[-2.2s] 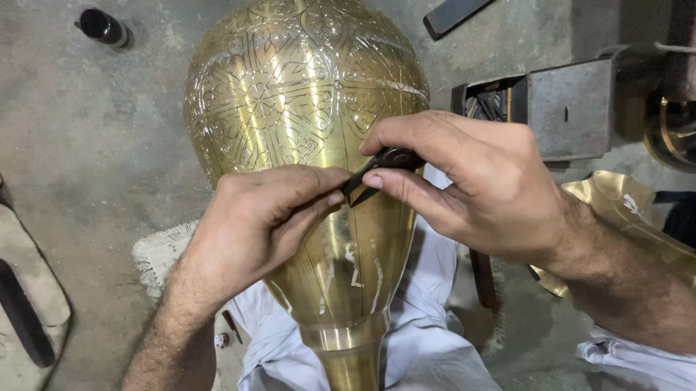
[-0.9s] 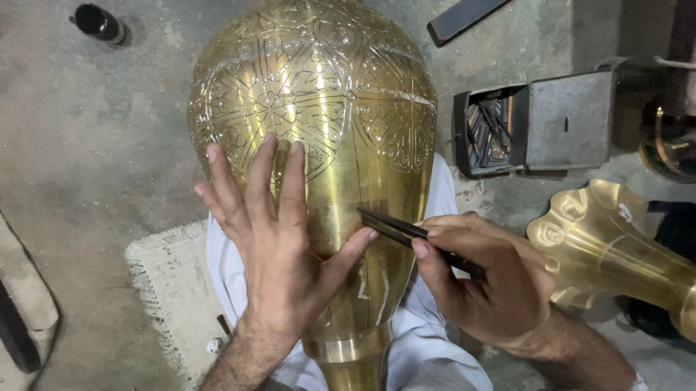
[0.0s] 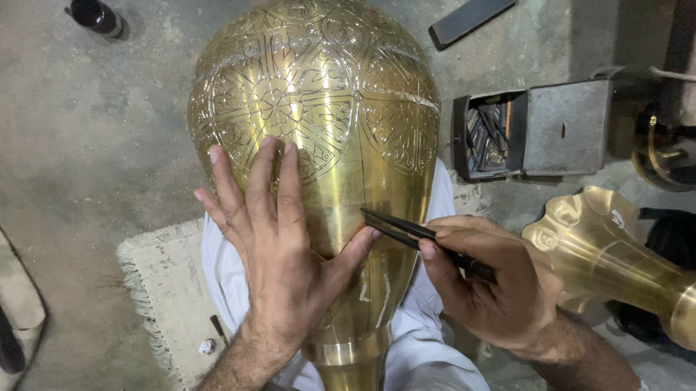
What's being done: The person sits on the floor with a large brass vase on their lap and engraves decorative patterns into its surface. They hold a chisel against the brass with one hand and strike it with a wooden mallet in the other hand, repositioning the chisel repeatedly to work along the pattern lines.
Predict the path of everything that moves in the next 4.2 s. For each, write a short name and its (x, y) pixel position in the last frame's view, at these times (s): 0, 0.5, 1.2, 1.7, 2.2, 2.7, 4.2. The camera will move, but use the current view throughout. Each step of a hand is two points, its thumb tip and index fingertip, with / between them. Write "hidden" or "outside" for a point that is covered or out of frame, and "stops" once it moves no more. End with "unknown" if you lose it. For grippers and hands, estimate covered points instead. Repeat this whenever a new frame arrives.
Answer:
large engraved brass vase: (320, 172) (326, 167) (308, 198) (308, 198) (305, 201) (309, 190) (301, 190)
black metal divider compass: (424, 240) (426, 234) (385, 246) (391, 196) (395, 224) (381, 204) (360, 195)
left hand: (370, 235)/(287, 148) (372, 233)/(292, 147) (246, 245)/(215, 206) (274, 240)/(249, 204) (365, 256)/(355, 227) (369, 240)/(367, 210) (334, 216)/(353, 191)
right hand: (427, 245)/(456, 233) (422, 242)/(448, 226) (399, 303)/(397, 270) (382, 208)/(414, 187) (422, 263)/(366, 233) (440, 232)/(392, 207) (370, 241)/(355, 216)

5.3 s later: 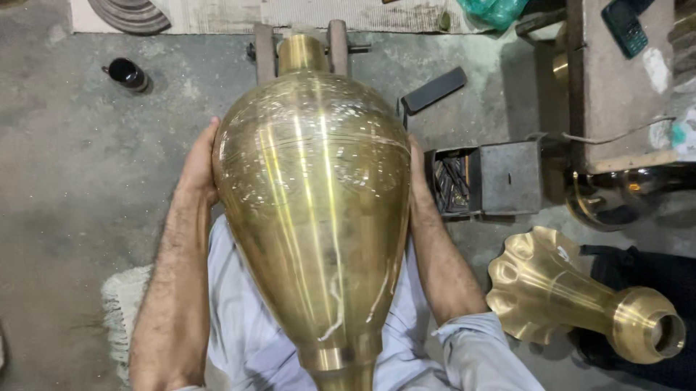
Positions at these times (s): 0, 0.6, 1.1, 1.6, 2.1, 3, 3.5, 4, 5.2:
large engraved brass vase: (316, 209) (321, 205) (337, 205) (336, 200) (335, 200) (324, 197) (323, 198) (323, 200) (319, 210)
black metal divider compass: (406, 126) (458, 132) (401, 209) (392, 202) (395, 237) (395, 238) (393, 238) (394, 239) (373, 244)
left hand: (220, 104)/(254, 112) (218, 107)/(215, 92) (369, 238)/(381, 213) (366, 233)/(372, 210) (342, 220)/(364, 196) (359, 245)/(325, 222) (359, 245)/(327, 216) (358, 246)/(327, 214) (264, 239)/(249, 225)
right hand: (388, 129)/(387, 130) (470, 116)/(455, 116) (401, 222)/(405, 190) (389, 212)/(396, 179) (379, 256)/(389, 224) (403, 249)/(408, 229) (403, 248)/(406, 231) (401, 248)/(406, 231) (400, 282)/(395, 259)

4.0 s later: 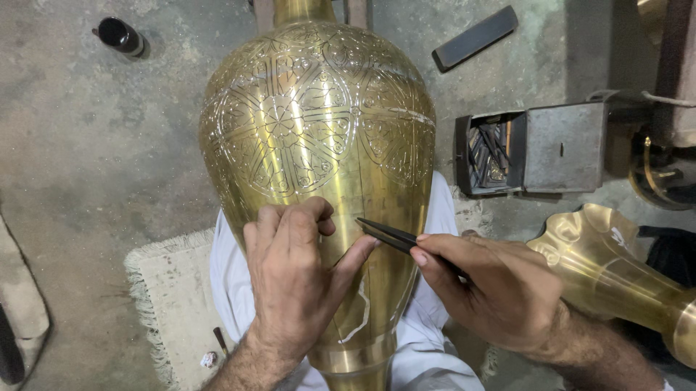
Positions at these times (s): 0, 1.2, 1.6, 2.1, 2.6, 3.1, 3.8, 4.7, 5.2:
large engraved brass vase: (324, 189) (319, 201) (319, 201) (318, 203) (316, 200) (318, 197) (318, 201) (332, 186) (324, 190)
black metal divider compass: (411, 245) (385, 248) (379, 246) (370, 242) (379, 218) (383, 260) (390, 252) (435, 35) (414, 67)
left hand: (367, 246)/(327, 208) (250, 241)/(226, 227) (232, 238)/(217, 226) (362, 283)/(357, 250) (380, 255)/(368, 230) (371, 261)/(380, 229) (356, 253)/(380, 228) (203, 82)/(243, 70) (177, 62)/(216, 65)
right hand: (420, 258)/(427, 237) (418, 299)/(412, 269) (374, 248)/(357, 229) (356, 251)/(357, 222) (421, 242)/(383, 225) (383, 288)/(371, 205) (444, 311)/(437, 289) (440, 5)/(430, 9) (406, 62)/(385, 62)

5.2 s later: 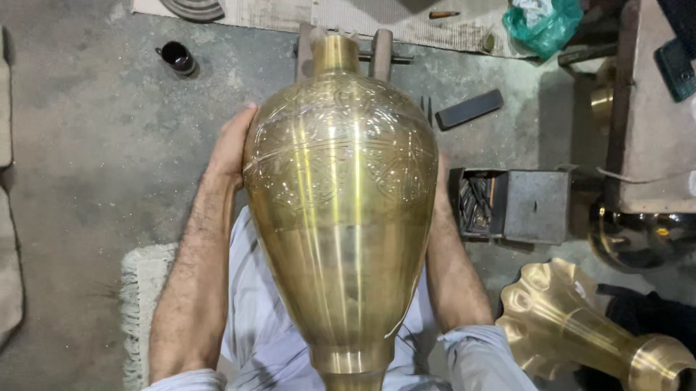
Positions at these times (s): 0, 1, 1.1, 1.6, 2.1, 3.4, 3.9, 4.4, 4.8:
large engraved brass vase: (343, 211) (381, 215) (380, 215) (371, 211) (370, 210) (349, 214) stops
black metal divider compass: (428, 124) (454, 241) (444, 226) (431, 213) (429, 215) hidden (413, 232) (395, 230) (395, 238)
left hand: (256, 90)/(279, 97) (410, 254)/(426, 226) (413, 251)/(424, 225) (398, 239)/(406, 215) (399, 241)/(406, 219) (373, 250)/(378, 249) (339, 245)/(344, 232) (388, 276)/(389, 243) (382, 269)/(388, 245)
right hand: (423, 119)/(406, 116) (459, 250)/(461, 216) (441, 240)/(446, 208) (431, 221)/(439, 189) (429, 224)/(438, 192) (398, 285)/(398, 261) (401, 229)/(416, 218) (408, 252)/(414, 231) (385, 292)/(404, 239)

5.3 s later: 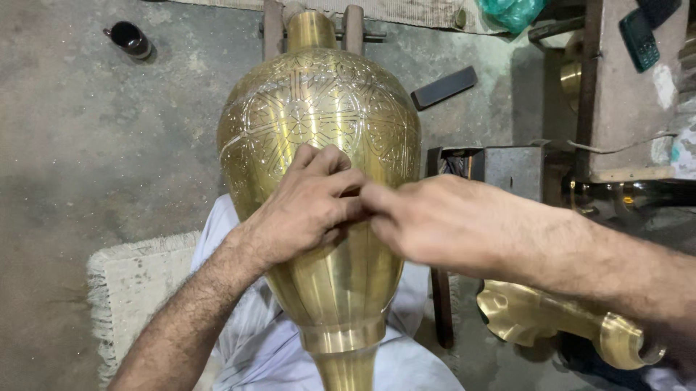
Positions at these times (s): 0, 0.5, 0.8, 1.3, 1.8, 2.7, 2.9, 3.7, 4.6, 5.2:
large engraved brass vase: (324, 191) (325, 190) (327, 187) (323, 189) (320, 189) (343, 192) (345, 195) (340, 186) (330, 181) (329, 181)
black metal divider compass: (376, 220) (377, 230) (399, 164) (426, 79) (415, 107) (456, 186) (420, 203) (400, 193) (399, 220) (400, 223)
left hand: (361, 228)/(372, 209) (354, 229)/(374, 213) (272, 127)/(276, 121) (222, 104)/(252, 103) (220, 79)/(256, 91) (338, 189)/(349, 164) (381, 229)/(395, 199) (366, 217)/(376, 195) (366, 228)/(339, 214) (366, 228)/(336, 212)
right hand: (390, 232)/(387, 211) (405, 272)/(405, 247) (371, 207)/(379, 189) (422, 54)/(417, 61) (410, 86)/(394, 84) (467, 196)/(463, 171) (414, 214)/(419, 180) (393, 204)/(398, 170) (405, 233)/(414, 211) (408, 236)/(416, 213)

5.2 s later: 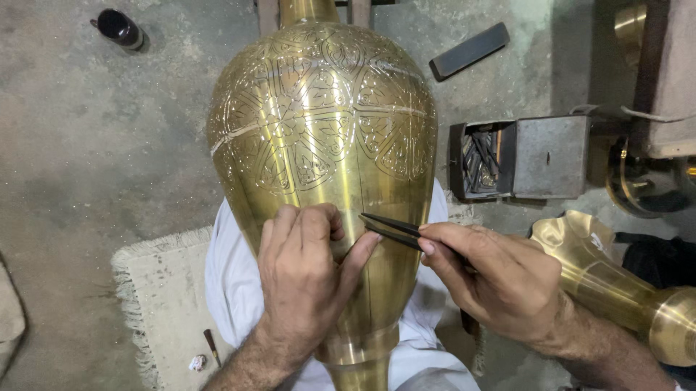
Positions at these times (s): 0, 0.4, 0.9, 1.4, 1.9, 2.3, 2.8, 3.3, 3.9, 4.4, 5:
black metal divider compass: (413, 237) (413, 237) (413, 237) (413, 239) (412, 239) (413, 240) (392, 242) (390, 225) (387, 204) (378, 222) (388, 230)
left hand: (374, 239)/(338, 224) (373, 240)/(337, 223) (373, 240)/(338, 220) (372, 240)/(339, 219) (371, 241)/(339, 215) (371, 240)/(338, 216) (328, 241)/(312, 210) (351, 254)/(377, 230) (262, 175)/(277, 161) (368, 273)/(367, 242) (365, 251)/(379, 225)
right hand: (424, 251)/(432, 226) (421, 252)/(429, 226) (420, 253)/(429, 230) (422, 253)/(429, 230) (420, 255)/(429, 231) (421, 256)/(431, 231) (445, 265)/(391, 243) (420, 313)/(414, 276) (377, 213)/(409, 194) (412, 244)/(388, 216) (411, 261)/(405, 236)

